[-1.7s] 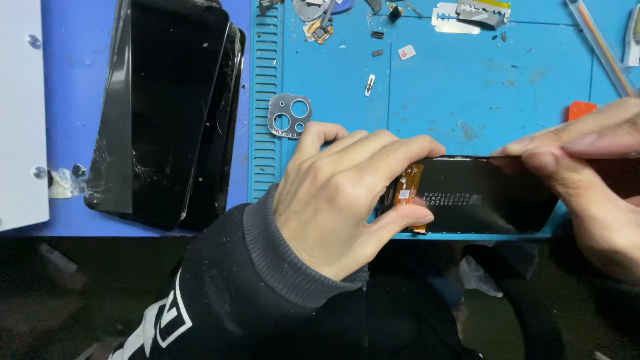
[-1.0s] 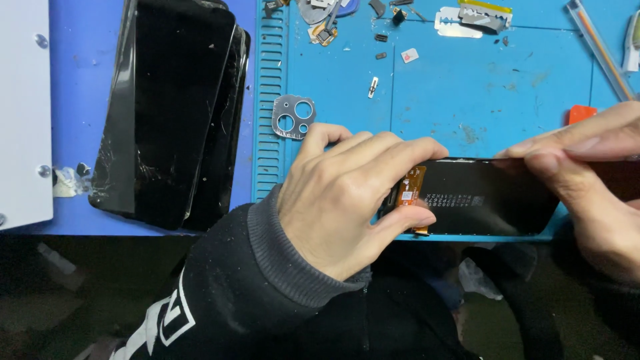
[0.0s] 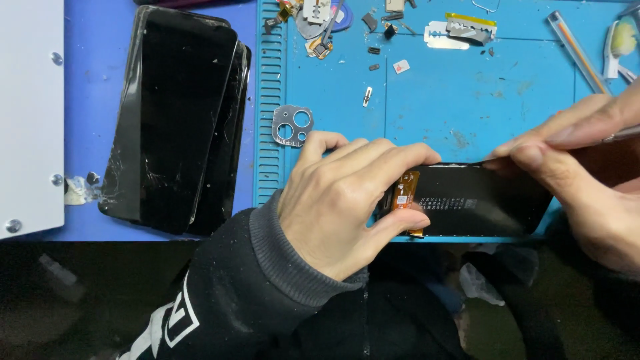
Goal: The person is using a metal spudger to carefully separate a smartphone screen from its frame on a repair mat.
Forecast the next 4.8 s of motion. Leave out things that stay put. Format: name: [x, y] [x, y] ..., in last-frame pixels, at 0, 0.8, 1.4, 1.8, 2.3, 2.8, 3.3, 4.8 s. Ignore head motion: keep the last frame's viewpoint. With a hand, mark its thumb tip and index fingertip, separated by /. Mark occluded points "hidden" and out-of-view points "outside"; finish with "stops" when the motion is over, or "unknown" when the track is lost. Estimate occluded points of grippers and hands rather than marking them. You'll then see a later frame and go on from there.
metal spudger: [580, 143] [577, 147] [569, 145] [580, 145] [583, 154] [593, 157] [580, 155] [562, 154]
right hand: [530, 139]/[536, 137] [509, 141]/[526, 152] [503, 141]/[513, 156] [521, 141]/[547, 131] [519, 145]/[537, 145] [526, 145]/[529, 166] [519, 145]/[542, 138] [504, 144]/[534, 135]

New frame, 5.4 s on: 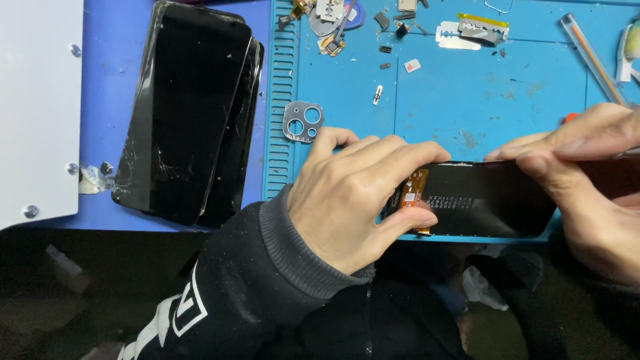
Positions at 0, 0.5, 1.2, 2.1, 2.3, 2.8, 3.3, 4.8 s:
metal spudger: [590, 157] [576, 152] [581, 154] [569, 152] [585, 156] [575, 154] [574, 152] [581, 152]
right hand: [535, 145]/[557, 150] [518, 144]/[527, 156] [522, 142]/[531, 157] [510, 143]/[525, 158] [532, 143]/[549, 142] [521, 142]/[536, 139] [517, 141]/[533, 152] [532, 141]/[527, 142]

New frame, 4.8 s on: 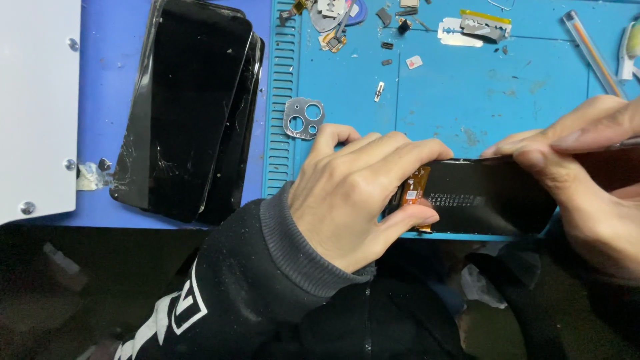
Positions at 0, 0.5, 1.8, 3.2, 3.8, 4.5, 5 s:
metal spudger: [587, 149] [579, 149] [568, 149] [581, 155] [624, 138] [513, 140] [569, 94]
left hand: [436, 223]/[443, 155] [434, 222]/[440, 157] [430, 222]/[437, 155] [434, 221]/[440, 156] [436, 220]/[442, 156] [436, 222]/[425, 145] [435, 221]/[434, 133]
right hand: [537, 137]/[532, 139] [518, 142]/[511, 157] [507, 138]/[514, 153] [526, 139]/[537, 148] [584, 133]/[551, 133] [492, 154]/[484, 142] [545, 114]/[557, 118]

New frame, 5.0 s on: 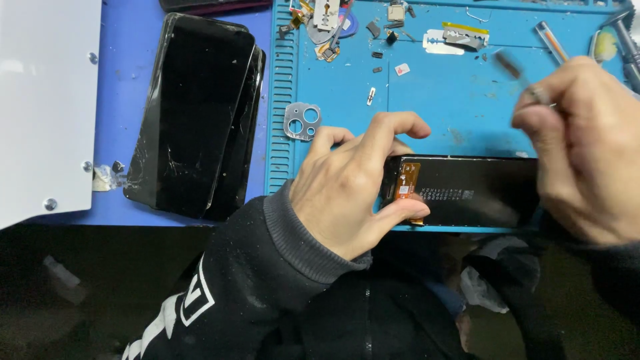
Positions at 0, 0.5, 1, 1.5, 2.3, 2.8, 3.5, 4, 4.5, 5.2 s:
black phone screen with orange flex cable: [468, 191] [494, 198] [498, 206] [492, 216] [464, 219] [457, 216] stops
metal spudger: [543, 98] [496, 138] [465, 160] [527, 149] [602, 190] [567, 177] [558, 189] [543, 181] [561, 184] [556, 176]
left hand: [425, 216]/[419, 135] [435, 219]/[434, 126] [441, 227]/[437, 126] [443, 238]/[429, 137] [423, 239]/[422, 181] [422, 238]/[419, 181] [417, 241]/[413, 192] [416, 237]/[414, 189] stops
right hand: [523, 117]/[534, 120] [475, 166]/[473, 119] [471, 172]/[455, 152] [515, 162]/[526, 143] [595, 144]/[557, 156] [513, 168]/[522, 158] [499, 186]/[492, 193] [487, 173]/[488, 198] [516, 179]/[516, 183] [501, 178]/[488, 187]

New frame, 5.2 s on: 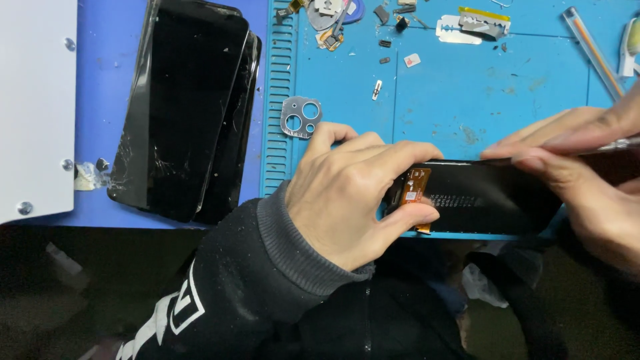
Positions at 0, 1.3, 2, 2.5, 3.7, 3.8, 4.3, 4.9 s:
metal spudger: [592, 150] [570, 146] [569, 147] [601, 153] [606, 157] [602, 155] [604, 152] [598, 147]
right hand: [525, 153]/[509, 164] [501, 140]/[542, 123] [498, 141]/[510, 145] [525, 159]/[499, 160] [532, 162]/[508, 167] [530, 154]/[512, 161] [529, 158]/[510, 167] [531, 141]/[566, 129]

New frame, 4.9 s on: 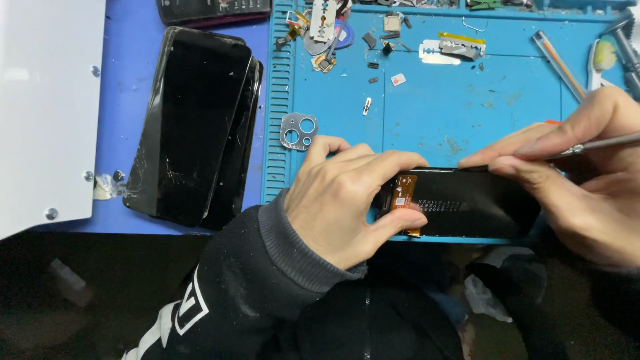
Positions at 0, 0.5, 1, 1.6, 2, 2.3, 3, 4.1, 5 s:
metal spudger: [567, 152] [568, 150] [572, 153] [566, 152] [582, 154] [558, 150] [560, 152] [554, 148] [543, 149]
left hand: [425, 222]/[420, 172] [428, 221]/[423, 165] [424, 220]/[420, 169] [424, 221]/[419, 168] [426, 222]/[422, 168] [426, 222]/[422, 170] [424, 224]/[420, 170] [425, 219]/[407, 175] [424, 217]/[403, 173]
right hand: [509, 148]/[538, 136] [506, 145]/[545, 133] [510, 147]/[550, 128] [505, 147]/[544, 131] [514, 154]/[498, 167] [496, 142]/[536, 130] [496, 145]/[526, 134] [483, 149]/[479, 165] [480, 143]/[488, 140]

